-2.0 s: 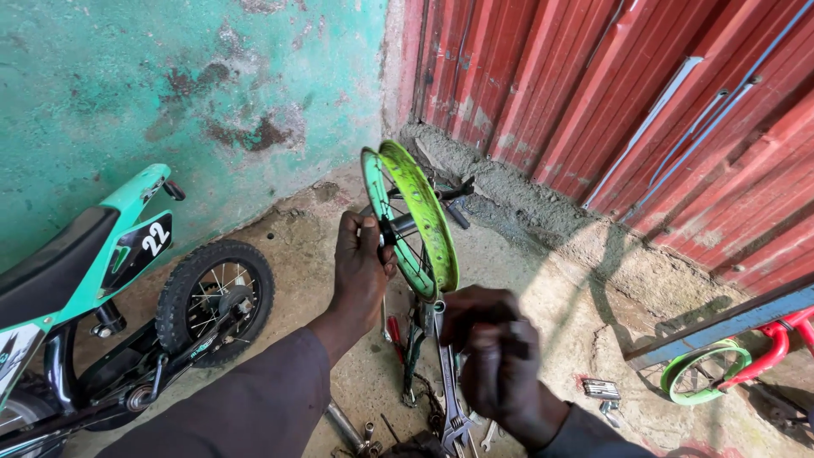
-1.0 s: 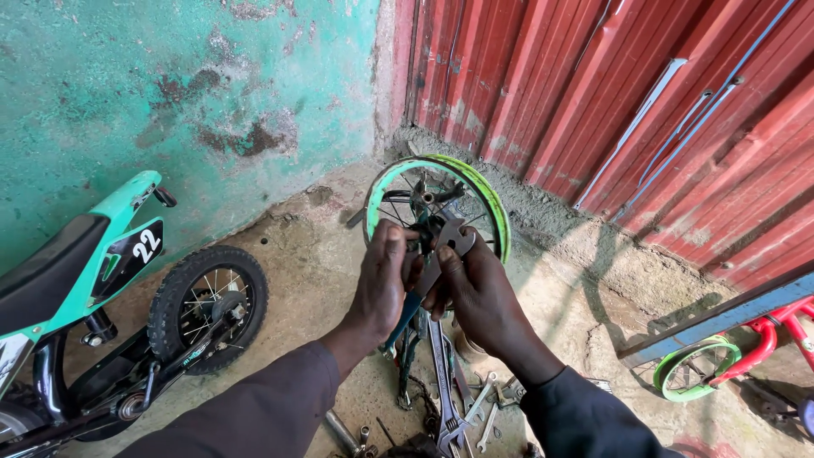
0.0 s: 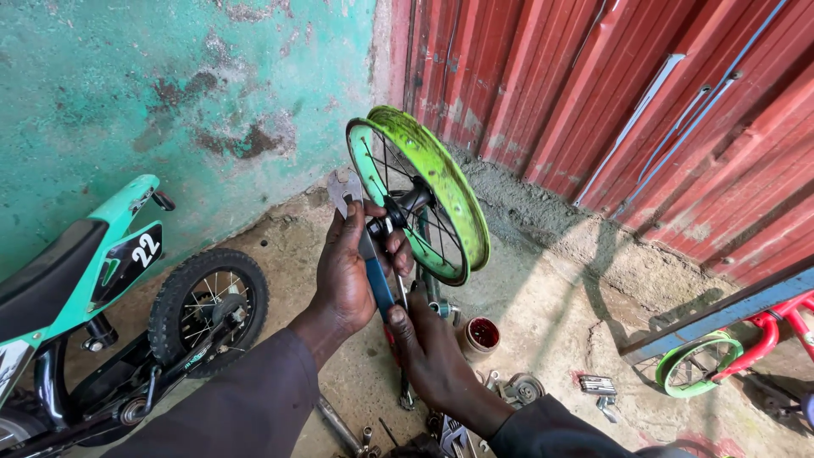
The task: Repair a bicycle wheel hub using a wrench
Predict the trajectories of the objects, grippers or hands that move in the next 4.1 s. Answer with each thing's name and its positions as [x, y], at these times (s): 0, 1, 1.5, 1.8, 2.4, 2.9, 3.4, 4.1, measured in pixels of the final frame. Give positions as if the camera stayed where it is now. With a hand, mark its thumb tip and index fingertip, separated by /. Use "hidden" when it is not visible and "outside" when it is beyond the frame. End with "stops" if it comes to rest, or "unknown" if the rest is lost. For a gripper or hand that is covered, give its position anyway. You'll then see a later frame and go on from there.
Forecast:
small green spoked bicycle wheel: [417, 197] [459, 218] [414, 236] [376, 248] [382, 266] [431, 294] [481, 255] [487, 248]
flat cone wrench with blue handle: [370, 257] [401, 273] [386, 290] [332, 232] [365, 272] [389, 301] hidden hidden
silver combination wrench: [401, 290] [433, 291] [434, 314] [453, 287] [489, 237] [461, 257] hidden hidden
left hand: [353, 206]/[379, 217] [398, 230]/[424, 240] [389, 237]/[393, 234] [357, 213]/[363, 209] [356, 216]/[369, 230] [429, 263]/[423, 272] [428, 261]/[433, 283] [429, 260]/[446, 283]
right hand: [394, 309]/[397, 322] [460, 267]/[456, 258] [459, 277]/[467, 250] [406, 306]/[444, 250] [447, 266]/[458, 234] [424, 296]/[431, 263] [481, 250]/[482, 242] [483, 251]/[490, 230]

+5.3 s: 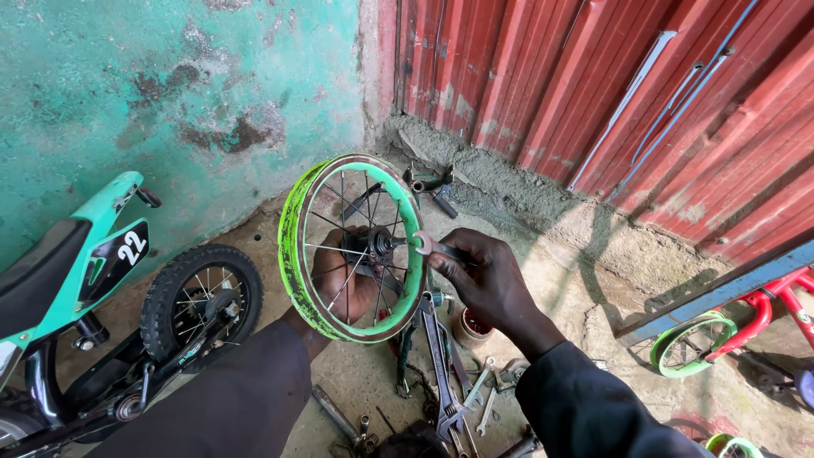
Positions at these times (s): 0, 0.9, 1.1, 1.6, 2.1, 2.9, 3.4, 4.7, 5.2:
small green spoked bicycle wheel: [356, 248] [360, 253] [360, 252] [357, 248] [390, 276] [470, 215] [448, 231] [407, 248] [393, 265]
flat cone wrench with blue handle: [379, 276] hidden hidden hidden [401, 340] [330, 324] [371, 276] [356, 288] [348, 293]
silver combination wrench: [458, 258] [434, 275] [429, 284] [424, 292] [477, 244] [558, 226] [538, 226] [531, 227] [465, 258]
left hand: [363, 229]/[375, 236] [369, 225]/[376, 235] [366, 226]/[375, 236] [354, 221]/[363, 231] [390, 224]/[406, 273] [359, 268]/[364, 274] [407, 268]/[408, 231] [400, 278]/[393, 249] [393, 289]/[385, 258]
right hand: [431, 257]/[436, 264] [413, 264]/[415, 282] [415, 265]/[414, 289] [409, 263]/[405, 291] [455, 221]/[440, 234] [543, 193]/[524, 221] [512, 194]/[502, 226] [479, 213]/[489, 202] [420, 264]/[436, 263]

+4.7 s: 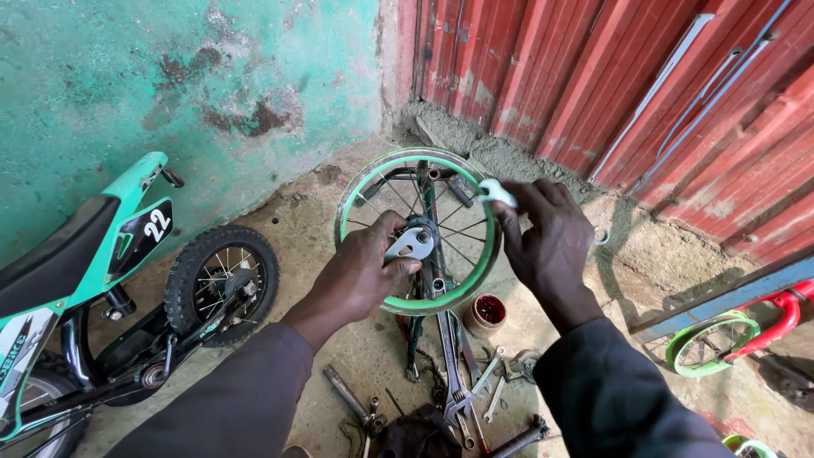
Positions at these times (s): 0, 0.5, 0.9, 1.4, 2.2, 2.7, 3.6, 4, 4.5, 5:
small green spoked bicycle wheel: [418, 232] [404, 247] [407, 234] [404, 216] [440, 218] [434, 220] [408, 292] [410, 299] [402, 301] [398, 295]
flat cone wrench with blue handle: [368, 268] [359, 273] [365, 266] [367, 254] [378, 261] [371, 255] [349, 260] [360, 264] [350, 258] [348, 250]
silver combination wrench: [544, 214] [476, 244] [455, 262] [477, 250] [524, 223] [513, 245] [474, 262] [472, 268] [468, 272] [465, 279]
left hand: [410, 261]/[405, 232] [403, 271]/[396, 241] [410, 262]/[393, 230] [405, 247]/[391, 225] [418, 254]/[406, 226] [410, 255]/[402, 226] [379, 290]/[398, 271] [381, 292]/[414, 277] [384, 295]/[400, 276] [402, 321]/[405, 276]
right hand: [492, 198]/[502, 188] [431, 247]/[447, 248] [430, 243]/[439, 260] [458, 226]/[458, 245] [494, 188]/[500, 211] [518, 195]/[492, 223] [442, 276]/[440, 279] [436, 288]/[444, 292] [425, 298]/[423, 285] [416, 302]/[431, 293]

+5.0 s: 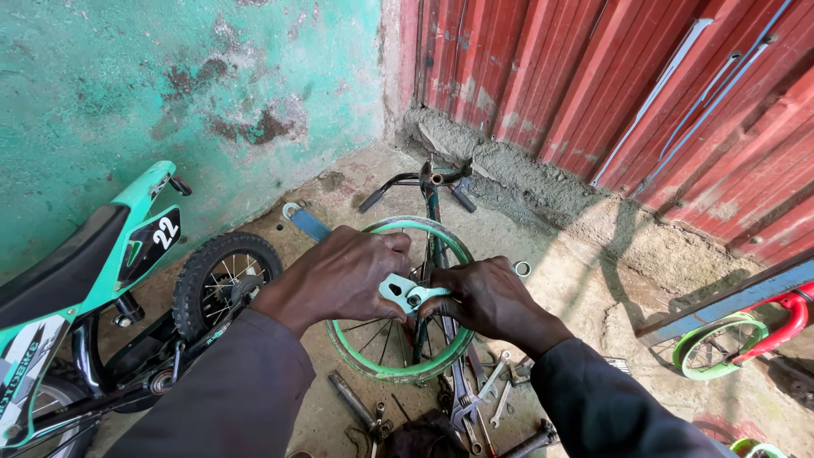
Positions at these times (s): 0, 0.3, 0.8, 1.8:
small green spoked bicycle wheel: [402, 299] [405, 287] [412, 282] [412, 302]
left hand: [406, 325]/[408, 280] [410, 310]/[396, 271] [423, 306]/[398, 269] [428, 275]/[404, 261]
right hand: [420, 306]/[435, 296] [420, 301]/[442, 288] [422, 300]/[448, 289] [415, 303]/[455, 283]

